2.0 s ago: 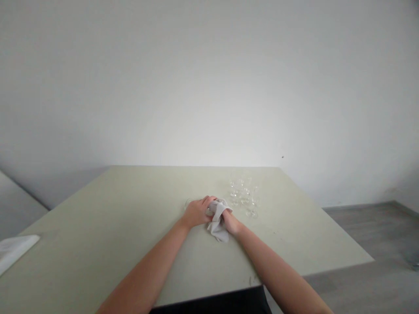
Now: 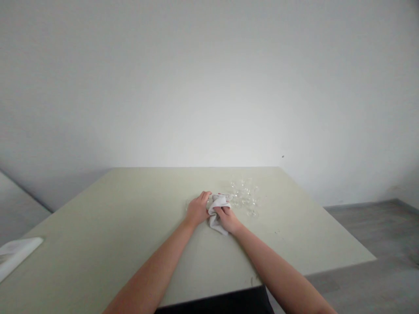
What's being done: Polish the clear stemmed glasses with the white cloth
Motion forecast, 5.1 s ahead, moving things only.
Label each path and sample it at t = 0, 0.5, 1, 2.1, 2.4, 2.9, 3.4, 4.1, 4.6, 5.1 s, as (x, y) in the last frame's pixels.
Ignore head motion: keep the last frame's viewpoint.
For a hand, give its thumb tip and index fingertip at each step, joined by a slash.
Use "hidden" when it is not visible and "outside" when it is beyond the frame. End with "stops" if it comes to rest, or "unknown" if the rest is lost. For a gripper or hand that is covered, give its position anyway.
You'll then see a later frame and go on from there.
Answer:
clear stemmed glass: (209, 202) (206, 199) (208, 200) (210, 199) (211, 198) (211, 197) (210, 198) (208, 197) (209, 199) (192, 195)
left hand: (211, 209)/(212, 196) (212, 203)/(205, 196) (215, 205)/(210, 195) (213, 202)/(210, 195) (213, 201)/(212, 197) (212, 200)/(211, 193) (213, 201)/(211, 195) (213, 201)/(211, 195) (216, 204)/(213, 201) (194, 190)/(193, 191)
right hand: (215, 207)/(211, 204) (211, 213)/(210, 207) (213, 211)/(212, 209) (212, 212)/(217, 220) (212, 212)/(217, 220) (212, 213)/(217, 220) (211, 213)/(218, 220) (212, 213)/(212, 214) (211, 212)/(220, 222) (212, 211)/(217, 215)

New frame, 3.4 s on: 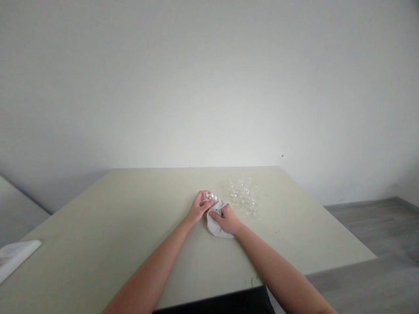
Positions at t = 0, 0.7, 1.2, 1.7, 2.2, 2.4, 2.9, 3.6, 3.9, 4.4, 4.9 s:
white cloth: (217, 222) (217, 220) (217, 222) (216, 220) (216, 221) (217, 221) (219, 222) (224, 252) stops
clear stemmed glass: (209, 198) (208, 197) (208, 200) (191, 196) (197, 196) (198, 196) (197, 195) (212, 202) (219, 207) (240, 207) (243, 207)
left hand: (213, 201)/(210, 195) (213, 201)/(211, 195) (215, 204)/(213, 201) (193, 191)/(193, 192) (200, 194)/(200, 192) (202, 195)/(201, 193) (204, 195)/(200, 194) (220, 211)/(213, 199) (221, 220)/(219, 215) (228, 226)/(236, 222) (226, 219)/(228, 208)
right hand: (211, 214)/(218, 220) (212, 213)/(212, 214) (210, 212)/(220, 223) (211, 211)/(216, 215) (211, 212)/(215, 214) (212, 212)/(216, 215) (215, 211)/(219, 219) (213, 254)/(214, 254) (213, 254)/(214, 254) (214, 257)/(216, 255) (214, 253)/(214, 254)

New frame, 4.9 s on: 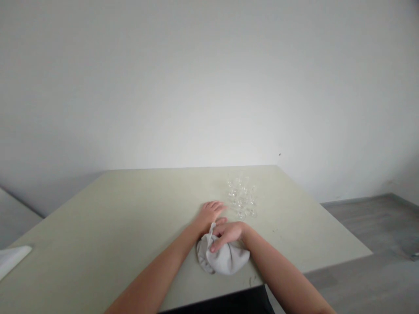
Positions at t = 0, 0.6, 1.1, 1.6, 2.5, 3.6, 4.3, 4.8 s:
bunch of clear stemmed glasses: (238, 188) (238, 188) (238, 188) (238, 188) (238, 188) (238, 188) (233, 185) (173, 185)
right hand: (212, 254)/(212, 254) (209, 248)/(208, 250) stops

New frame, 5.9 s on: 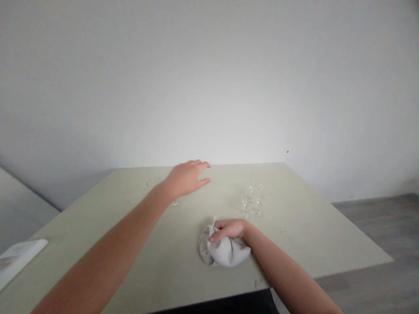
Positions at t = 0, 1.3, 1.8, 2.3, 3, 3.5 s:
white cloth: (224, 249) (224, 250) (224, 251) (217, 243) (213, 219) (215, 221)
bunch of clear stemmed glasses: (253, 202) (148, 223) (147, 214) (133, 214) stops
left hand: (207, 180)/(208, 169) (147, 214)/(148, 214) (146, 205)/(148, 203) (187, 205)/(181, 198) (213, 215)/(208, 221) (218, 219)/(213, 224)
right hand: (211, 243)/(212, 247) (212, 246)/(212, 250) (212, 246)/(213, 249) (209, 219)/(208, 230) (215, 211)/(212, 210) (215, 213)/(216, 211)

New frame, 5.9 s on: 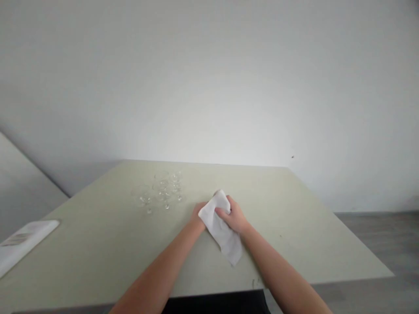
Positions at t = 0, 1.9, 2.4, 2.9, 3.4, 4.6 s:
white cloth: (221, 226) (218, 223) (221, 223) (218, 222) (218, 218) (225, 226)

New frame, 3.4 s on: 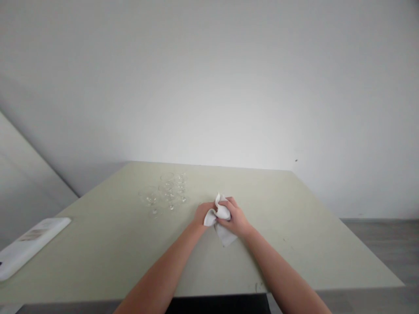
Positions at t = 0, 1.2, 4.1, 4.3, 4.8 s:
white cloth: (221, 219) (228, 227) (224, 227) (222, 218) (223, 218)
clear stemmed glass: (219, 209) (219, 209) (219, 198) (215, 197) (214, 197)
left hand: (217, 209)/(216, 212) (219, 214)/(222, 208) (215, 193)/(220, 191) (219, 196)/(219, 191) (221, 198)/(219, 192)
right hand: (218, 219)/(218, 205) (223, 214)/(224, 210) stops

